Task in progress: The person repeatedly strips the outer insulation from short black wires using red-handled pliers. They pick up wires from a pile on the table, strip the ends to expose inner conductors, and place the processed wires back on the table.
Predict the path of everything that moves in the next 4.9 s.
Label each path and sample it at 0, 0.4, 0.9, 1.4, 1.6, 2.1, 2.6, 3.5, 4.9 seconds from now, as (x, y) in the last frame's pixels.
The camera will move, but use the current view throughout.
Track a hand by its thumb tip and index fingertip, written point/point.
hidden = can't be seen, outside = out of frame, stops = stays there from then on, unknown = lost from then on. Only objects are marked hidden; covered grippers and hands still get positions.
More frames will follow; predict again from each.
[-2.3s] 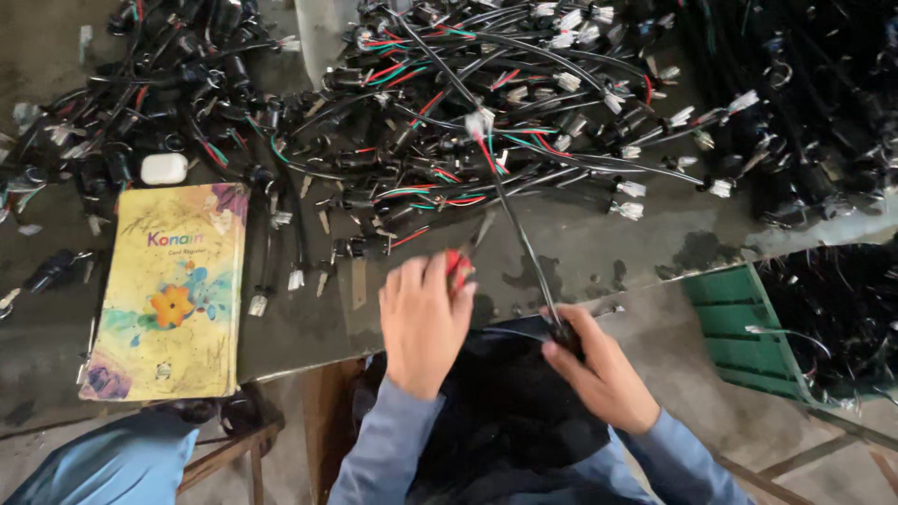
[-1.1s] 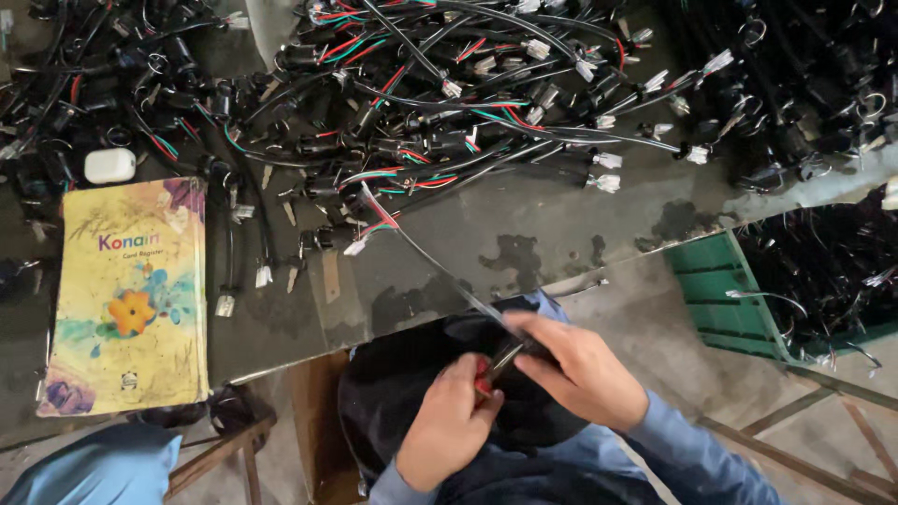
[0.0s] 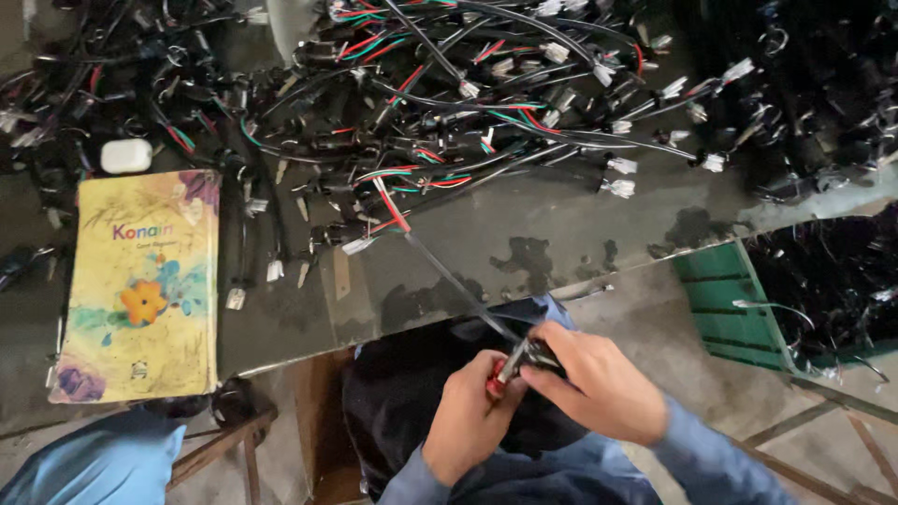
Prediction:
red-handled pliers: (501, 379) (501, 373) (467, 319) (460, 223) stops
black wire with switch barrel and white connector: (456, 286) (431, 349) (621, 44) hidden hidden hidden hidden hidden hidden
black wire with switch barrel and white connector: hidden hidden hidden (553, 110) (546, 185) (545, 349) (407, 340) (414, 315) (464, 313)
left hand: (520, 378)/(508, 353) (507, 377)/(502, 347) (473, 324)/(467, 307) (458, 126)/(455, 120) (446, 270)/(455, 259) (514, 380)/(511, 367) (409, 368)/(447, 368) (468, 352)/(450, 331) (541, 404)/(513, 313)
right hand: (526, 374)/(532, 345) (534, 397)/(530, 364) (662, 234)/(674, 218) (536, 321)/(546, 295) (533, 337)/(525, 307) (563, 291)/(541, 312) (488, 391)/(486, 366) (489, 368)/(482, 334) (569, 394)/(551, 357)

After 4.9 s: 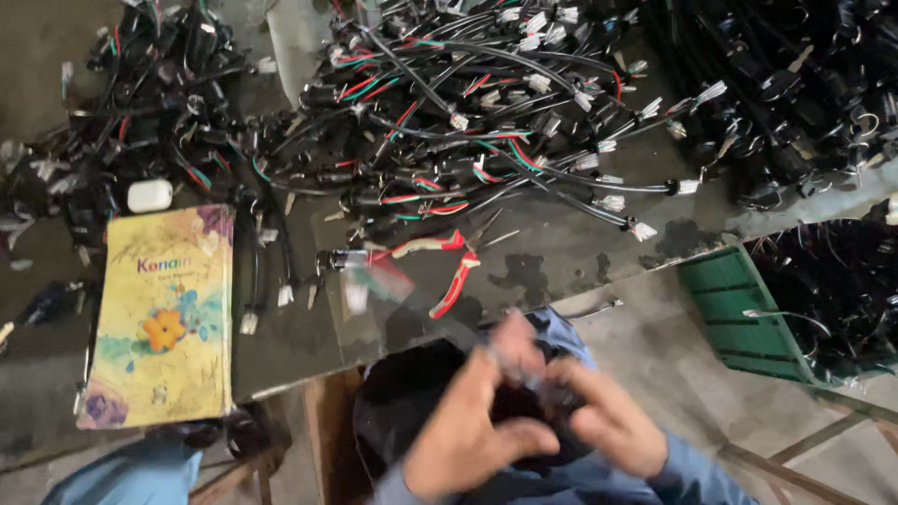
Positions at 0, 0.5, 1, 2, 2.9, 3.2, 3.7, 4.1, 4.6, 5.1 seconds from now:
red-handled pliers: (455, 257) (471, 364) (501, 391) (495, 394) (496, 397) (502, 401) (460, 354) (466, 255) (461, 266) (461, 266)
black wire with switch barrel and white connector: (463, 337) (513, 301) (466, 335) (463, 312) (443, 334) (429, 387) (667, 63) hidden hidden hidden
black wire with switch barrel and white connector: (446, 224) (446, 224) (446, 224) (446, 224) (446, 224) (446, 224) (446, 224) (446, 224) (510, 353) (545, 392)
left hand: (539, 423)/(508, 336) (492, 388)/(478, 372) (521, 407)/(508, 373) (495, 408)/(484, 389) (513, 399)/(502, 370) (515, 391)/(501, 368) (473, 361)/(454, 345) (449, 222)/(444, 203) (477, 393)/(482, 390) (521, 389)/(529, 397)
right hand: (565, 413)/(548, 378) (560, 394)/(551, 359) (544, 409)/(521, 359) (525, 383)/(518, 350) (526, 414)/(525, 379) (533, 430)/(530, 395) (645, 270)/(663, 233) (574, 184)/(593, 137) (595, 283)/(561, 264) (596, 340)/(566, 356)

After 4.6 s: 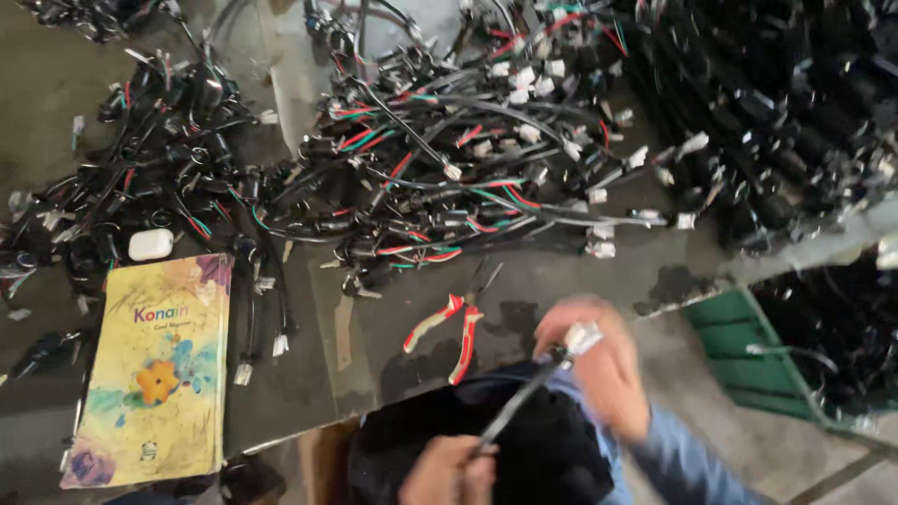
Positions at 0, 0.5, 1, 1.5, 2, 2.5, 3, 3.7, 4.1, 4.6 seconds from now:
red-handled pliers: (460, 318) (460, 318) (460, 318) (460, 318) (460, 318) (460, 318) (460, 318) (460, 318) (468, 321) (506, 459)
black wire with switch barrel and white connector: (514, 404) (549, 446) (377, 429) (395, 435) (390, 405) (415, 390) (390, 456) (403, 417) (495, 304) (449, 400)
left hand: (479, 447)/(485, 444) (525, 439)/(534, 447) (412, 453)/(445, 464) (480, 451)/(454, 420) (478, 444)/(454, 417) (485, 457)/(461, 430) (485, 462)/(477, 441) (498, 476)/(497, 461) (492, 353)/(455, 314) (522, 471)/(510, 443)
right hand: (597, 343)/(562, 321) (599, 399)/(570, 413) (491, 457)/(488, 454) (495, 473)/(488, 437) (492, 468)/(490, 427) (488, 479)/(482, 437) (493, 471)/(494, 446) (506, 481)/(503, 472) (538, 407)/(539, 374) (538, 474)/(515, 428)

